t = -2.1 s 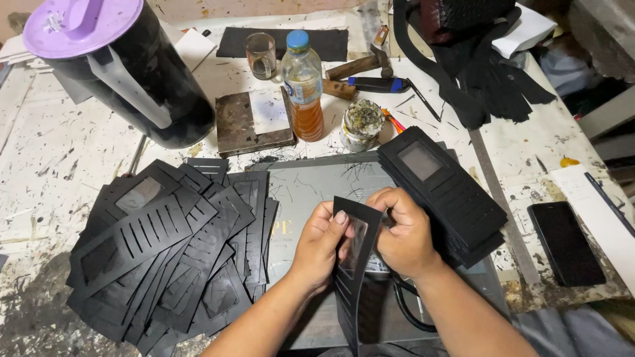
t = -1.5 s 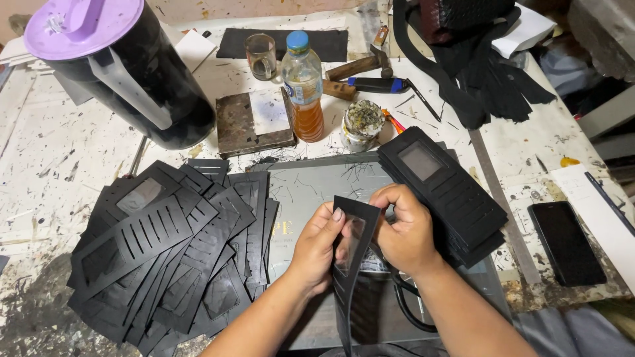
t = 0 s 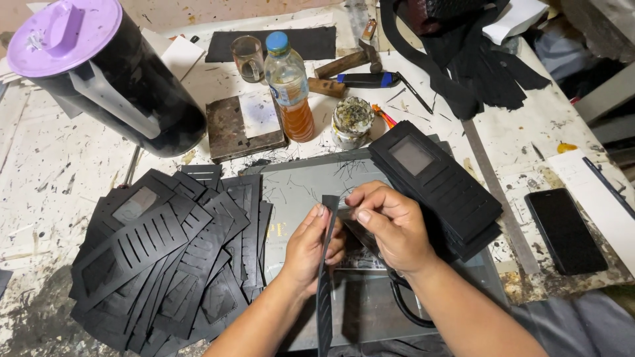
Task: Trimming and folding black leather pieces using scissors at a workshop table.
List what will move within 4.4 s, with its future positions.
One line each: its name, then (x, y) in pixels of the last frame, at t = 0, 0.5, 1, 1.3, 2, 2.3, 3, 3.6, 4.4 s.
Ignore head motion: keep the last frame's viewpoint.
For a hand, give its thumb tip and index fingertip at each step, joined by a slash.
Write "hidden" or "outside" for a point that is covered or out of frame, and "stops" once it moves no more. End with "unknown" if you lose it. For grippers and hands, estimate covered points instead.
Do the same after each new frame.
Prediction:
black slotted leather panel with clear window: (324, 270) (326, 270) (333, 273) (328, 273) (319, 274) (313, 275) (332, 270) (343, 273) (344, 272)
left hand: (324, 208)/(326, 217) (326, 208)/(328, 218) (330, 214)/(333, 226) (333, 216)/(335, 220) (332, 218)/(332, 223) (331, 223)/(335, 217) (331, 215)/(332, 221) stops
right hand: (360, 212)/(361, 217) (339, 219)/(344, 225) (342, 218)/(349, 224) (342, 212)/(346, 223) (355, 223)/(360, 226) (341, 223)/(350, 233) (338, 219)/(353, 221) stops

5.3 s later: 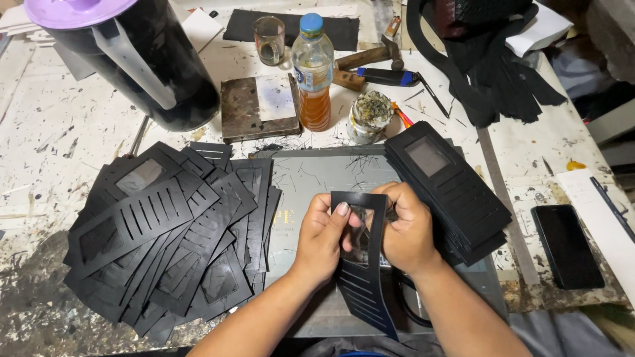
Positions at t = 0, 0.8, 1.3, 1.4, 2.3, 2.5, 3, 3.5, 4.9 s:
black slotted leather panel with clear window: (360, 260) (361, 253) (358, 249) (357, 247) (351, 257) (340, 265) (332, 269) (332, 271) (320, 270)
left hand: (345, 206)/(347, 204) (328, 204)/(340, 205) (331, 204)/(352, 209) (331, 203)/(353, 208) (331, 199)/(362, 205) (358, 222)/(363, 213) (355, 221)/(354, 224) (358, 229)/(358, 229) (350, 226)/(347, 223)
right hand: (365, 209)/(379, 214) (381, 193)/(378, 188) (383, 193)/(375, 207) (389, 190)/(378, 206) (366, 202)/(367, 198) (361, 205)/(361, 205) (380, 191)/(374, 182) (365, 211)/(367, 215) (388, 192)/(388, 199)

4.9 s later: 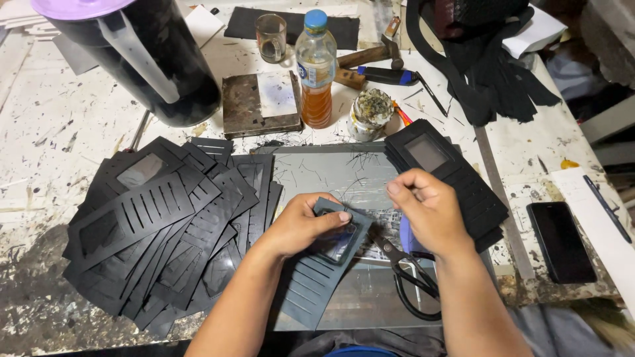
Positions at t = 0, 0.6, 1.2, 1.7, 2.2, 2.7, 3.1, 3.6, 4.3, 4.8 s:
black slotted leather panel with clear window: (320, 262) (323, 258) (323, 262) (321, 268) (324, 271) (322, 279) (320, 278) (339, 271) (417, 202) (455, 171)
black-handled scissors: (403, 268) (400, 266) (454, 265) (413, 284) (423, 281) (430, 281) (422, 276) (411, 284) (402, 271) (402, 271)
left hand: (351, 219)/(348, 216) (347, 217)/(340, 221) (350, 226)/(342, 230) (353, 236)/(346, 237) (356, 244)/(352, 245) (357, 249)/(353, 249) (356, 246)/(352, 247) (350, 240)/(354, 237) (291, 204)/(332, 173) (331, 212)/(351, 185)
right hand: (390, 185)/(389, 192) (413, 293)/(426, 283) (441, 307)/(434, 290) (441, 317)/(413, 304) (433, 324)/(420, 304) (435, 330)/(425, 294) (425, 324)/(420, 289) (398, 300)/(397, 270) (436, 232)/(458, 186) (446, 199)/(479, 170)

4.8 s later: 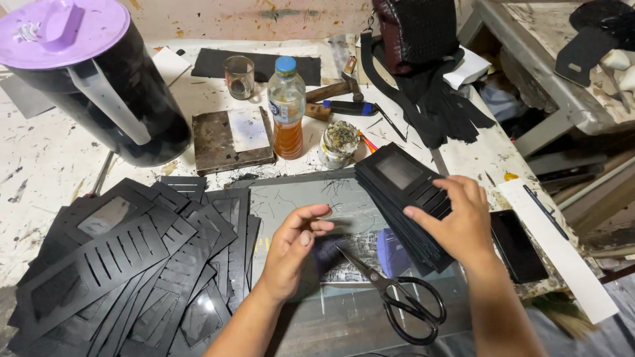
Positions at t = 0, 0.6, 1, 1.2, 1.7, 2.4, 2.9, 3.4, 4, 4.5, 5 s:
black slotted leather panel with clear window: (95, 272) (95, 272) (95, 272) (95, 272) (90, 271) (195, 165) (286, 202) (315, 229) (297, 276) (319, 261) (321, 265)
left hand: (309, 235)/(324, 208) (346, 252)/(345, 229) (331, 243)/(329, 226) (326, 241)/(324, 224) (121, 268)/(71, 239) (132, 206)/(130, 199) (197, 216)/(229, 189) (309, 200)/(309, 181) (308, 207)/(328, 223) (305, 205)/(326, 207) (321, 214)/(324, 224)
right hand: (410, 212)/(434, 184) (408, 224)/(426, 195) (391, 286)/(400, 261) (384, 294)/(391, 266) (386, 292)/(383, 265) (302, 285)/(280, 247) (344, 201)/(346, 208) (343, 216)/(347, 226) (325, 223)/(326, 188) (346, 197)/(341, 196) (337, 200)/(336, 199)

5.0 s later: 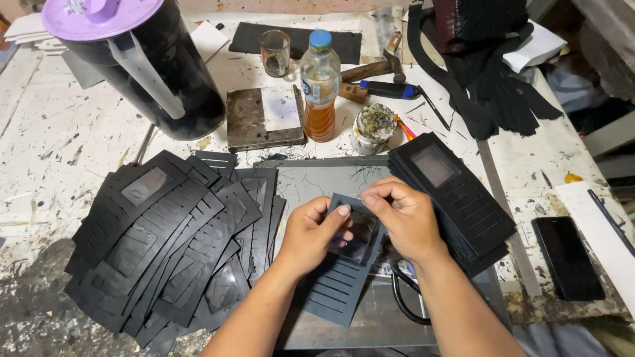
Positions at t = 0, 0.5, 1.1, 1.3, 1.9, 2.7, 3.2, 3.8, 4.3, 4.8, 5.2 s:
black slotted leather panel with clear window: (342, 260) (341, 253) (340, 234) (347, 236) (350, 234) (351, 229) (365, 230) (358, 255) (360, 261) stops
left hand: (346, 209)/(348, 219) (337, 202)/(339, 216) (326, 198)/(329, 211) (335, 203)/(338, 216) (337, 201)/(336, 211) (346, 207)/(344, 203) (367, 226)/(360, 208) (347, 212)/(354, 206) (347, 212)/(349, 209) (346, 206)/(351, 211) (352, 208)/(354, 220)
right hand: (364, 196)/(363, 194) (349, 208)/(359, 215) (346, 211)/(359, 202) (346, 209)/(359, 201) (354, 208)/(353, 201) (355, 208)/(363, 199) (371, 200)/(375, 205) (361, 214)/(381, 214) (354, 217)/(375, 214) (372, 208)/(381, 214) (359, 211)/(376, 220)

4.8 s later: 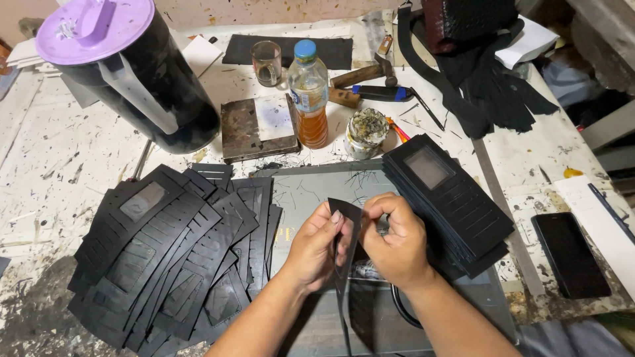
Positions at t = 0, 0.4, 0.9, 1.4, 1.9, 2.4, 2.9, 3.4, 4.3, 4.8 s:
black slotted leather panel with clear window: (346, 266) (347, 271) (347, 269) (338, 269) (343, 271) (322, 273) (319, 279) (356, 271) (332, 281) (333, 276)
left hand: (339, 212)/(344, 217) (345, 214)/(347, 226) (343, 212)/(348, 222) (337, 210)/(342, 223) (340, 212)/(345, 227) (325, 210)/(327, 214) (333, 219)/(347, 213) (334, 217)/(341, 217) (344, 225)/(345, 230) (340, 218)/(347, 210)
right hand: (363, 213)/(372, 219) (351, 217)/(367, 225) (355, 214)/(370, 224) (366, 212)/(374, 221) (350, 216)/(370, 225) (371, 217)/(378, 221) (346, 217)/(345, 205) (363, 220)/(361, 228) (364, 231)/(372, 234) (356, 226)/(367, 225)

